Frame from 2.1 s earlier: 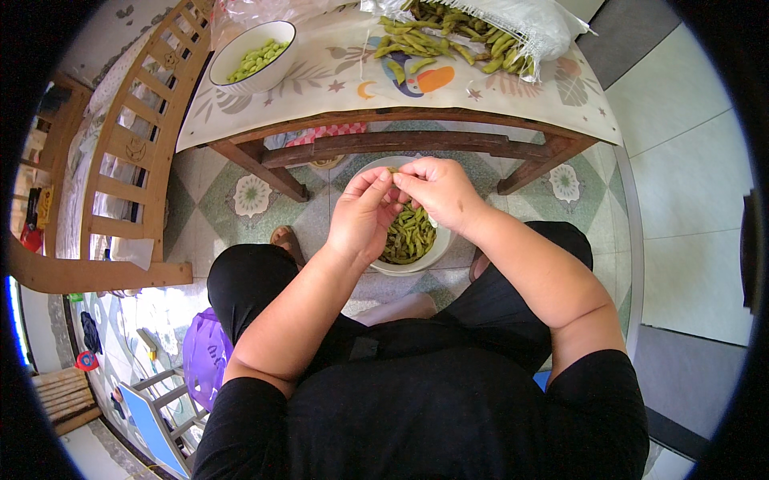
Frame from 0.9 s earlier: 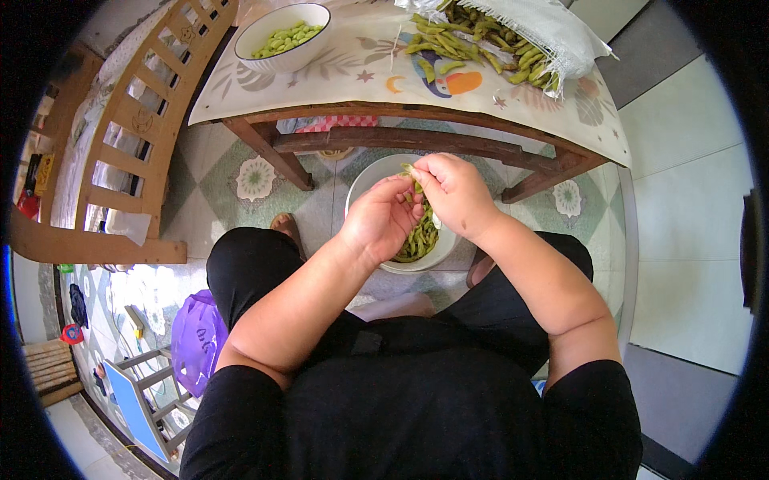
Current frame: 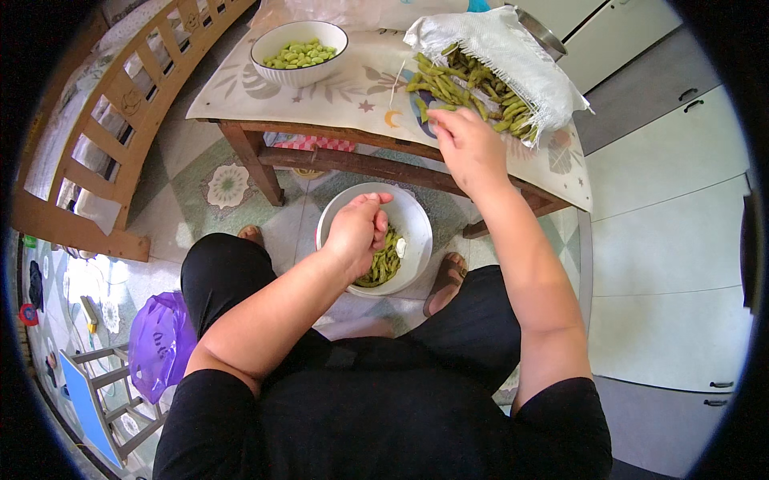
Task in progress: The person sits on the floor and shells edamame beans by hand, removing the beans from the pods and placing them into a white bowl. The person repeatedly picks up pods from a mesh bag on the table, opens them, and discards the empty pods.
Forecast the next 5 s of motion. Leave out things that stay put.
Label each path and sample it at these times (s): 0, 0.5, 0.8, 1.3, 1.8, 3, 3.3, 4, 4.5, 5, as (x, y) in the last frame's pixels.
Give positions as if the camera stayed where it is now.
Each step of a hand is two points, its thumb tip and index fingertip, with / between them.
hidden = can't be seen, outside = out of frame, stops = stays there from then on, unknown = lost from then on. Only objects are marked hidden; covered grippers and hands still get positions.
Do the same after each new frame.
green edamame pod: (422, 108) (424, 115) (423, 109) (403, 224) hidden (405, 202) (404, 206) (408, 208) (411, 214) (412, 213)
left hand: (378, 198)/(388, 199) (390, 194)/(395, 191) (391, 188)/(394, 183) (392, 226)/(391, 222) (407, 226)/(397, 223) (402, 203)/(412, 201) (401, 208)/(404, 210) (404, 208)/(408, 203) (401, 208)/(411, 203) (412, 221)/(421, 204)
right hand: (440, 131)/(436, 122) (439, 121)/(435, 116) (430, 121)/(426, 114) (416, 228)/(419, 225) (412, 218)/(416, 223) (413, 212)/(404, 217) (411, 216)/(403, 221) (411, 216)/(406, 222) (418, 210)/(414, 221) (418, 216)/(420, 220)

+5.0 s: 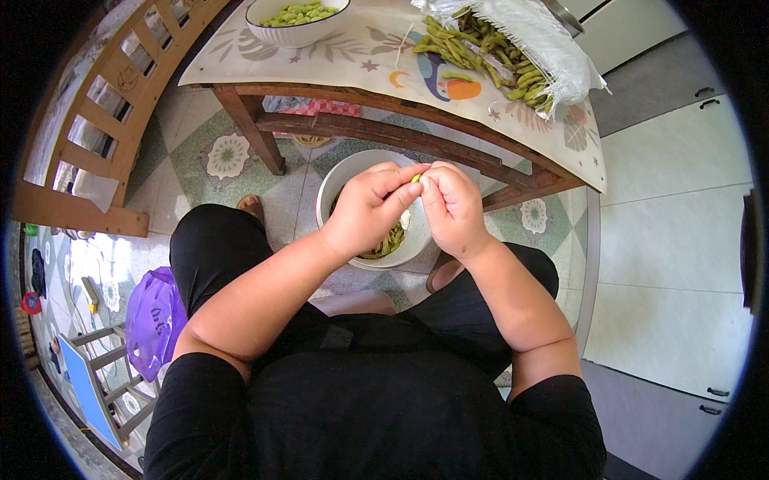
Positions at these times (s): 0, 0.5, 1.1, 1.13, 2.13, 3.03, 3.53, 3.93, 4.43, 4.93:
green edamame pod: (457, 77) (457, 77) (457, 77) (457, 77) (418, 154) (416, 211) (415, 200) (409, 203) (417, 202) (420, 209)
left hand: (416, 187)/(426, 169) (386, 155)/(404, 156) (394, 167)/(398, 171) (395, 167)/(398, 172) (408, 164)/(403, 160) (408, 180)/(417, 183) (406, 181)/(414, 176) (402, 185)/(410, 186) (408, 177)/(419, 182) (410, 183)/(421, 179)
right hand: (422, 182)/(425, 186) (425, 174)/(422, 185) (419, 176)/(423, 175) (421, 173)/(425, 172) (424, 165)/(419, 165) (420, 188)/(411, 204) (418, 186)/(414, 196) (412, 192)/(413, 205) (424, 185)/(414, 199) (428, 191)/(419, 208)

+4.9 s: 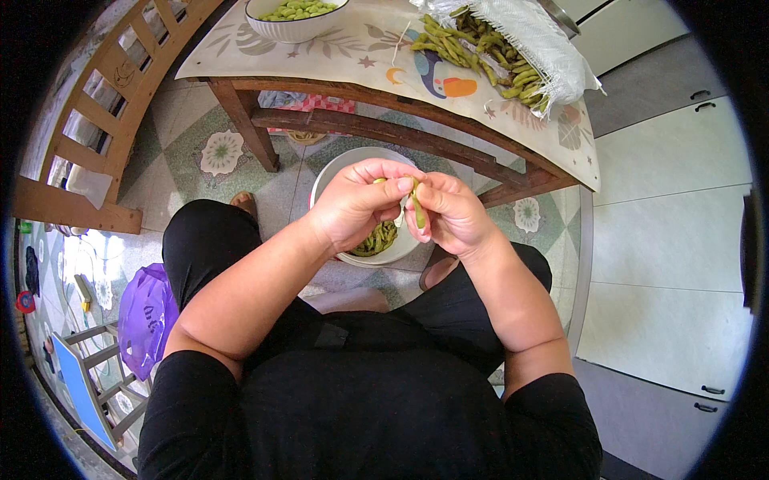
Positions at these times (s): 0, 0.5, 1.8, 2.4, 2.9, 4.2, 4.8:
green edamame pod: hidden hidden hidden (422, 45) (406, 172) (409, 176) (407, 178)
left hand: (407, 178)/(418, 174) (413, 183)/(425, 167) (421, 26)/(414, 20) (414, 47)/(414, 47) (406, 179)/(407, 164) (400, 172)/(407, 171) (399, 177)/(405, 176)
right hand: (425, 186)/(415, 202) (421, 176)/(411, 190) (408, 194)/(409, 193) (427, 173)/(422, 167) (401, 184)/(396, 183) (414, 184)/(400, 194) (407, 191)/(399, 200)

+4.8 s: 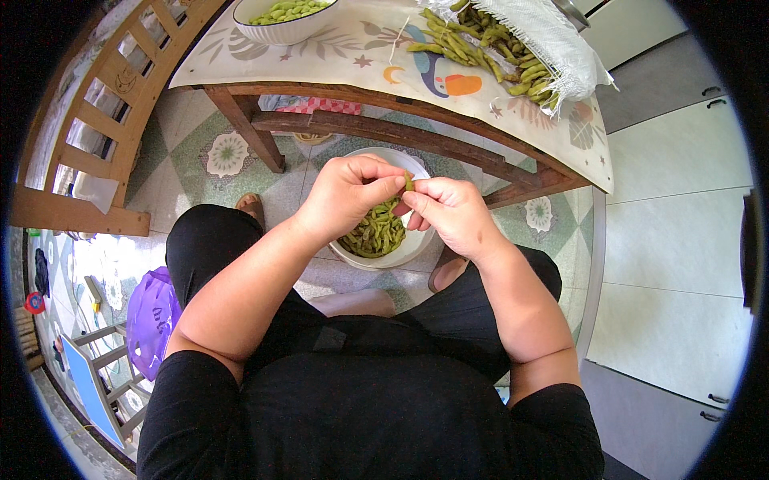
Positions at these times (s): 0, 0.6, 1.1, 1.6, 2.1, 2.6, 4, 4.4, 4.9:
green edamame pod: (408, 184) (401, 185) (407, 192) (402, 177) (404, 172) (406, 176) (416, 166) (424, 182) hidden
left hand: (399, 183)/(406, 181) (392, 185)/(401, 186) (396, 171)/(401, 179) (393, 178)/(397, 177) (398, 176)/(403, 184) (397, 178)/(401, 181) (397, 174)/(395, 172) stops
right hand: (408, 197)/(400, 207) (398, 197)/(395, 212) (413, 186)/(404, 204) (404, 183)/(410, 192) (410, 176)/(398, 181) (415, 170)/(393, 173) (417, 172)/(407, 176) (421, 189)/(416, 176) (412, 188)/(413, 161)

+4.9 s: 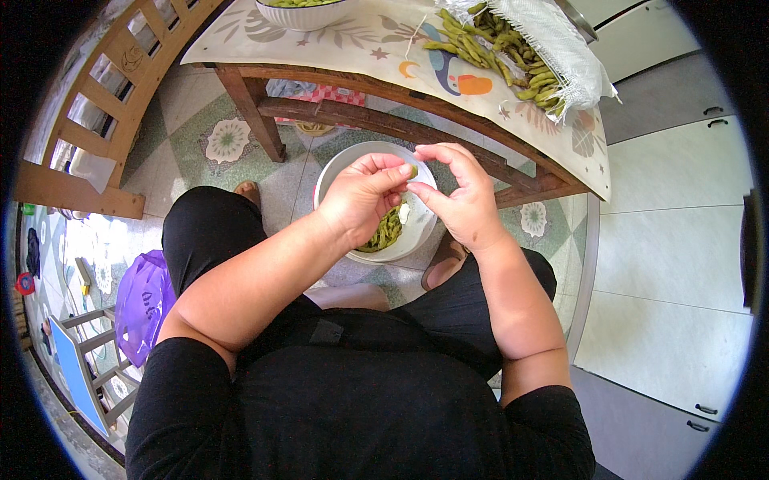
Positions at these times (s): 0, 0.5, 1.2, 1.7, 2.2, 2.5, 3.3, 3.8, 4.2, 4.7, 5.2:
green edamame pod: hidden hidden hidden hidden (464, 100) (413, 166) (418, 183) (401, 172) (404, 170) (409, 171) (410, 167)
left hand: (401, 165)/(400, 165) (406, 166)/(410, 171) (373, 138)/(382, 155) (389, 143)/(404, 152) (401, 142)/(411, 143) (411, 163)/(413, 156) (407, 163)/(408, 170) (389, 166)/(401, 165) (397, 170)/(403, 163) (401, 167)/(399, 166) (403, 170)/(401, 170)
right hand: (420, 181)/(424, 155) (426, 179)/(424, 173) (436, 171)/(438, 163) (483, 56)/(486, 45) (475, 108)/(468, 106) (428, 168)/(412, 168) (427, 177)/(417, 192) (408, 179)/(411, 177) (411, 176)/(411, 175) (415, 168)/(410, 169) (414, 170)/(410, 160)

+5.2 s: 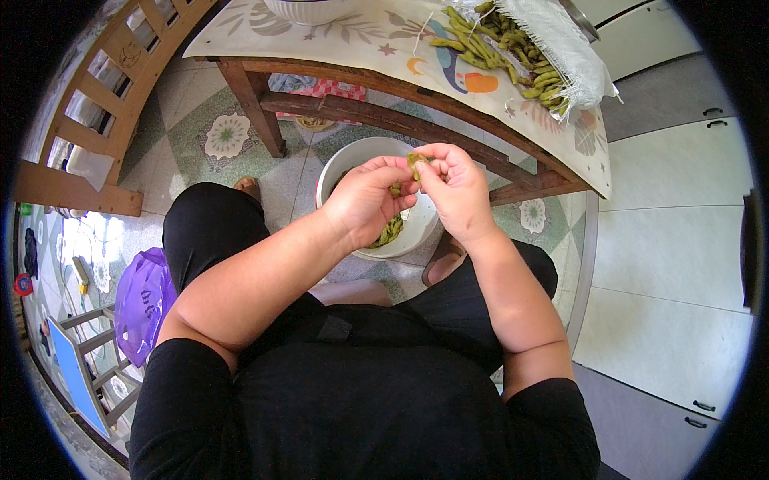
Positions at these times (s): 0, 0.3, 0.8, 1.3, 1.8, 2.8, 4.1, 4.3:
green edamame pod: hidden hidden hidden hidden (439, 155) (423, 168) (411, 183) (408, 180)
green edamame pod: hidden hidden hidden hidden (429, 131) (449, 200) (436, 207) (431, 203)
left hand: (410, 166)/(407, 167) (408, 171)/(408, 170) (389, 155)/(394, 163) (408, 147)/(412, 161) (426, 171)/(422, 161) (416, 159)/(416, 156) (401, 155)/(398, 165) (398, 155)/(399, 163)
right hand: (420, 166)/(416, 157) (416, 173)/(416, 158) (455, 141)/(456, 136) (503, 66)/(506, 56) (456, 138)/(452, 133) (433, 160)/(426, 173) (416, 170)/(411, 189) (416, 167)/(409, 183)

